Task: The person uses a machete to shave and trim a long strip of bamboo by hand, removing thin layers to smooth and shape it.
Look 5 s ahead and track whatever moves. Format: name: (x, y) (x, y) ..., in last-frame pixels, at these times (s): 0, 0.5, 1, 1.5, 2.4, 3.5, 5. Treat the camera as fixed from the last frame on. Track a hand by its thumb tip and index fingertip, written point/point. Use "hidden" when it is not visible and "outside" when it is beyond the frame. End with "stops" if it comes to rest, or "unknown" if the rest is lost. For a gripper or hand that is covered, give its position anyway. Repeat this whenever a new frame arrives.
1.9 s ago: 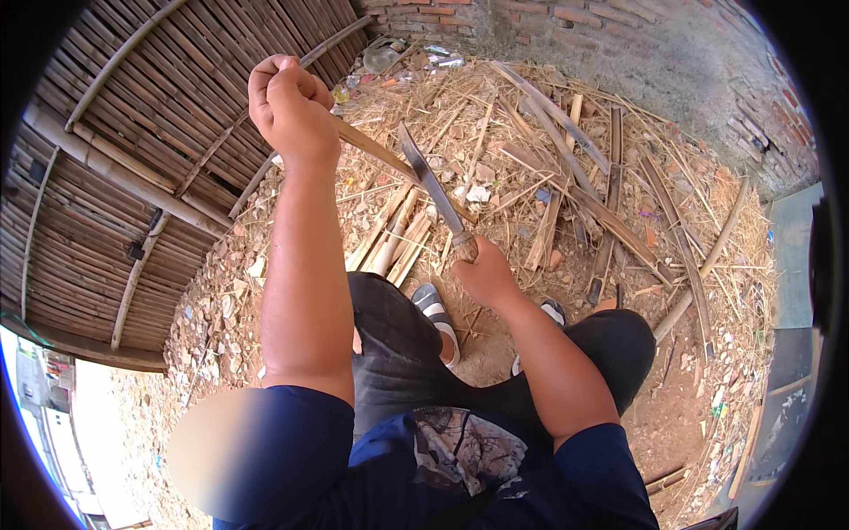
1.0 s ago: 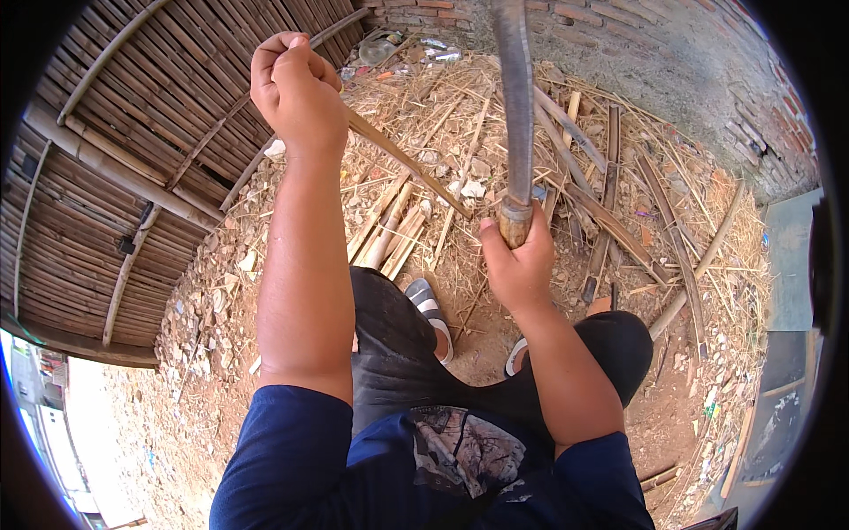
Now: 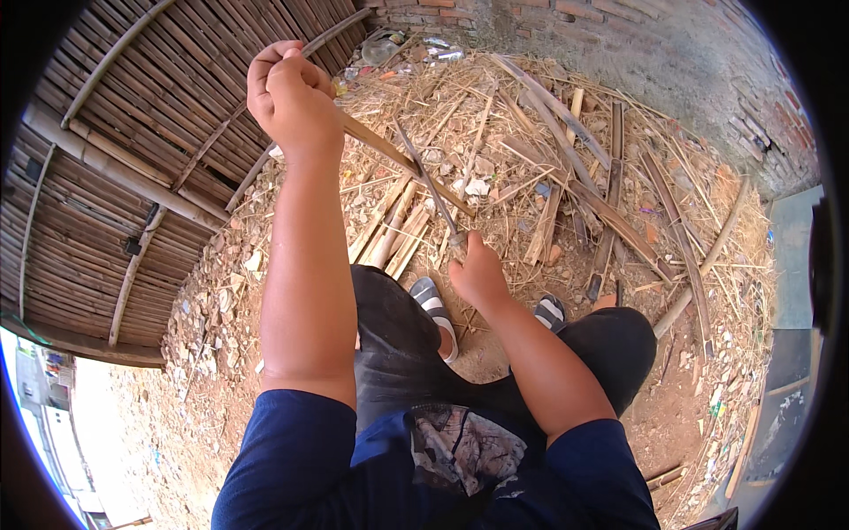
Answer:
machete: (436, 199) (538, 137) (443, 189) (468, 235) (447, 221) (578, 194) (553, 241)
long tan bamboo strip: (390, 150) (389, 151) (381, 143) (390, 147) (380, 165) (362, 253) (312, 147)
left hand: (294, 51)/(302, 42) (288, 53)/(296, 42) (288, 54)/(295, 40) (299, 48)/(306, 36) (271, 95)/(275, 74) (127, 320)/(127, 312) (267, 125)/(288, 114)
right hand: (458, 257)/(468, 244) (482, 227)/(498, 216) (461, 251)/(468, 236) (473, 277)/(483, 265) (456, 271)/(466, 262) (535, 202)/(537, 210) (525, 245)/(521, 255)

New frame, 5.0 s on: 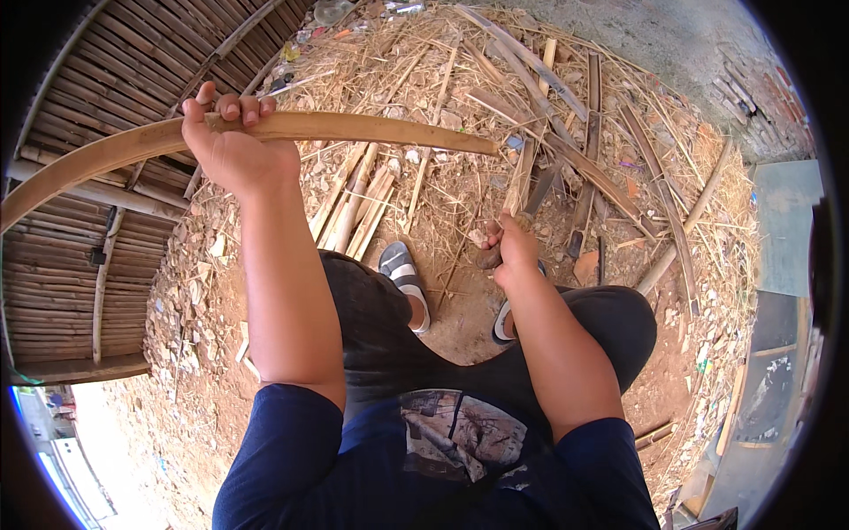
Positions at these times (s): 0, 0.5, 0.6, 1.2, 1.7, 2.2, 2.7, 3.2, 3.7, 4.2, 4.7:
machete: (533, 203) (473, 192) (461, 194) (445, 207) (451, 182) (447, 219) (447, 250) (445, 202) (433, 212) (444, 198) (441, 248)
long tan bamboo strip: (245, 126) (293, 126) (281, 136) (271, 132) (268, 144) (264, 151) (263, 154) (257, 157) (247, 168) (255, 162) (256, 161)
left hand: (190, 111)/(214, 93) (298, 120)/(303, 124) (286, 122)/(294, 123) (269, 110)/(286, 108) (244, 119)/(266, 133) (237, 129)/(259, 130) (235, 133)/(251, 133) (228, 134)/(242, 134) (220, 147)/(227, 150) (225, 141)/(237, 140) (229, 138)/(243, 136)
right hand: (502, 207)/(498, 218) (460, 219)/(467, 228) (450, 227)/(460, 235) (437, 239)/(448, 244) (441, 236)/(453, 231) (446, 260)/(457, 250) (456, 283)/(464, 275) (445, 244)/(457, 239) (438, 251)/(448, 244) (438, 244)/(449, 237) (449, 284)/(461, 274)

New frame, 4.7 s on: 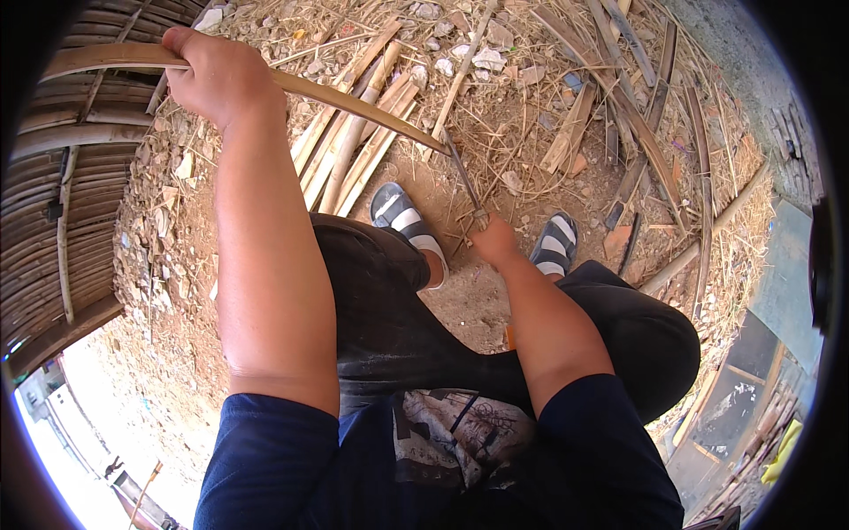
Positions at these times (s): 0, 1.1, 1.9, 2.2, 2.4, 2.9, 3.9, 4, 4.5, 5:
machete: (467, 185) (477, 188) (524, 99) (508, 124) (466, 187) (476, 109) (484, 179) (495, 163) (638, 123) (663, 69)
long tan bamboo strip: (223, 65) (232, 54) (239, 45) (233, 50) (236, 49) (232, 53) (236, 46) (230, 31) outside (220, 22)
left hand: (175, 34)/(203, 27) (184, 20)/(210, 19) (184, 4)/(211, 7) (188, 16)/(198, 12) (191, 13)/(201, 10) (184, 17)/(197, 19) (190, 4)/(210, 2) outside outside (120, 15)/(135, 10)
right hand: (473, 231)/(485, 220) (478, 230)/(485, 223) (503, 157)/(512, 155) (492, 185)/(504, 180) (478, 230)/(490, 222) (471, 182)/(482, 174) (486, 192)/(485, 210) (497, 182)/(494, 201) (617, 159)/(616, 169) (636, 124)/(643, 118)

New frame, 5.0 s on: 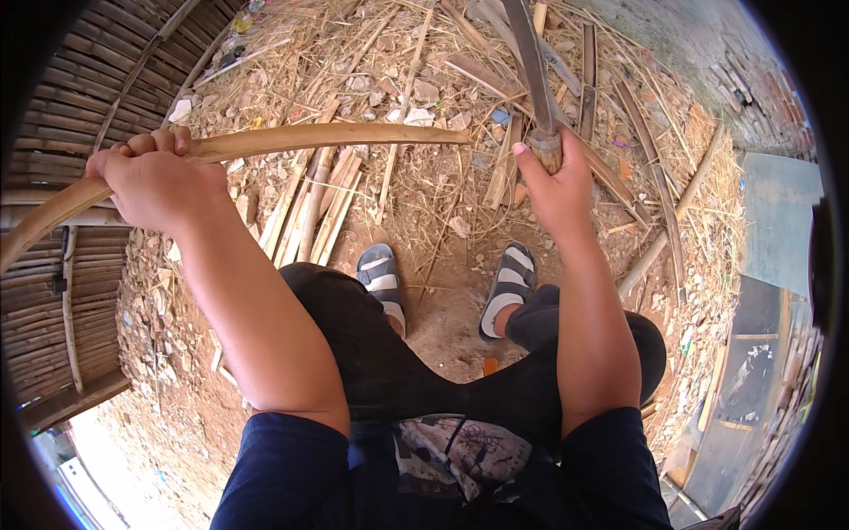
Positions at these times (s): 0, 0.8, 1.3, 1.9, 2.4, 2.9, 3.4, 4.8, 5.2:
machete: (536, 82) (443, 150) (426, 235) (422, 168) (450, 243) (444, 249) (440, 184) (449, 245) (435, 184)
long tan bamboo strip: (179, 155) (215, 149) stops
left hand: (113, 150)/(122, 149) (175, 121)/(205, 126) (177, 125)/(193, 125) (178, 125)/(191, 128) (175, 127)/(187, 129) (174, 127)/(187, 127) stops
right hand: (519, 145)/(533, 135) (436, 200)/(450, 197) (442, 265)/(454, 256) (435, 235)/(448, 219) (460, 281)/(470, 272) (455, 282)/(466, 276) (445, 243)/(453, 234) (458, 282)/(470, 272) (438, 244)/(455, 235)

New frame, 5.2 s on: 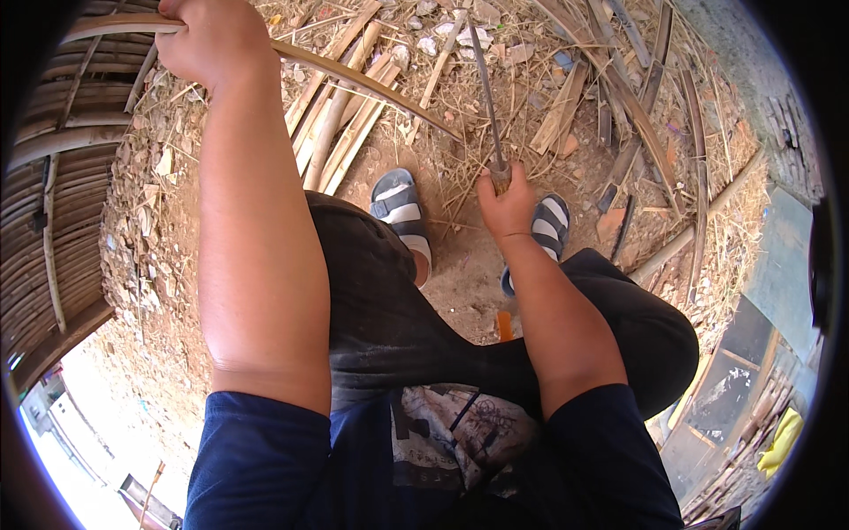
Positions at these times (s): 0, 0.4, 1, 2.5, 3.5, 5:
machete: (490, 113) (480, 177) (484, 182) (518, 133) (674, 164) (642, 131)
long tan bamboo strip: (219, 33) (225, 31) (220, 34) (141, 51) (120, 323) (268, 120)
left hand: outside outside outside (93, 41)/(127, 35) (89, 355)/(101, 328) (285, 176)/(259, 158)
right hand: (482, 180)/(500, 173) (487, 223)/(495, 216) (486, 220)/(501, 208) (537, 184)/(545, 179) (683, 228)/(682, 212) (664, 196)/(667, 186)

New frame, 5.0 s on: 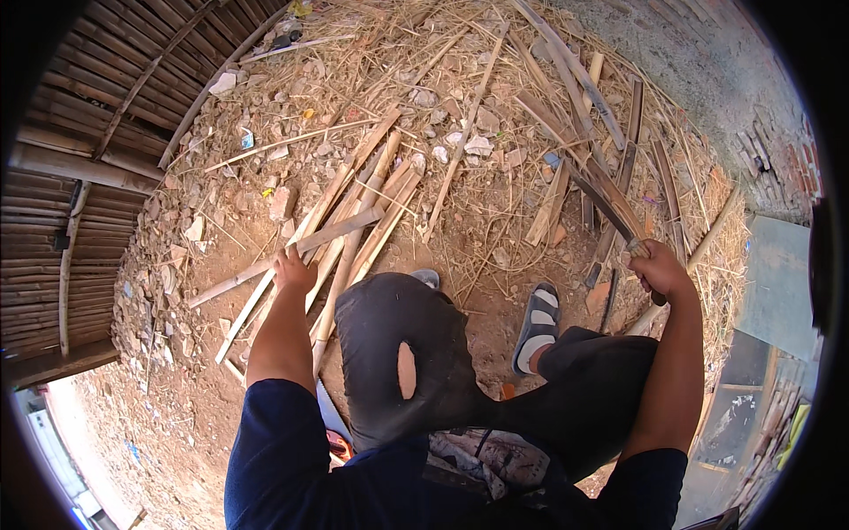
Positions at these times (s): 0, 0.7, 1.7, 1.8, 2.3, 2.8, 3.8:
machete: (613, 216) (595, 208) (589, 208) (591, 208) (593, 209) (605, 221) (611, 232)
flat grey-brown bamboo slat: (289, 254) (291, 252) (317, 236) (315, 227) stops
thick rounded bamboo piece: (345, 258) (345, 258) (345, 258) (332, 247) (324, 244) (328, 234) (323, 236)
left hand: (315, 263)/(292, 244) (309, 255)/(296, 245) (335, 286)/(310, 249) (327, 281)/(305, 247) (356, 289)/(345, 256) (345, 278)/(341, 246) (419, 254)/(422, 237)
right hand: (633, 265)/(636, 256) (621, 255)/(625, 243) (616, 253)/(621, 245) (617, 253)/(622, 245) (618, 255)/(623, 244) (629, 270)/(635, 259) (634, 284)/(642, 277)

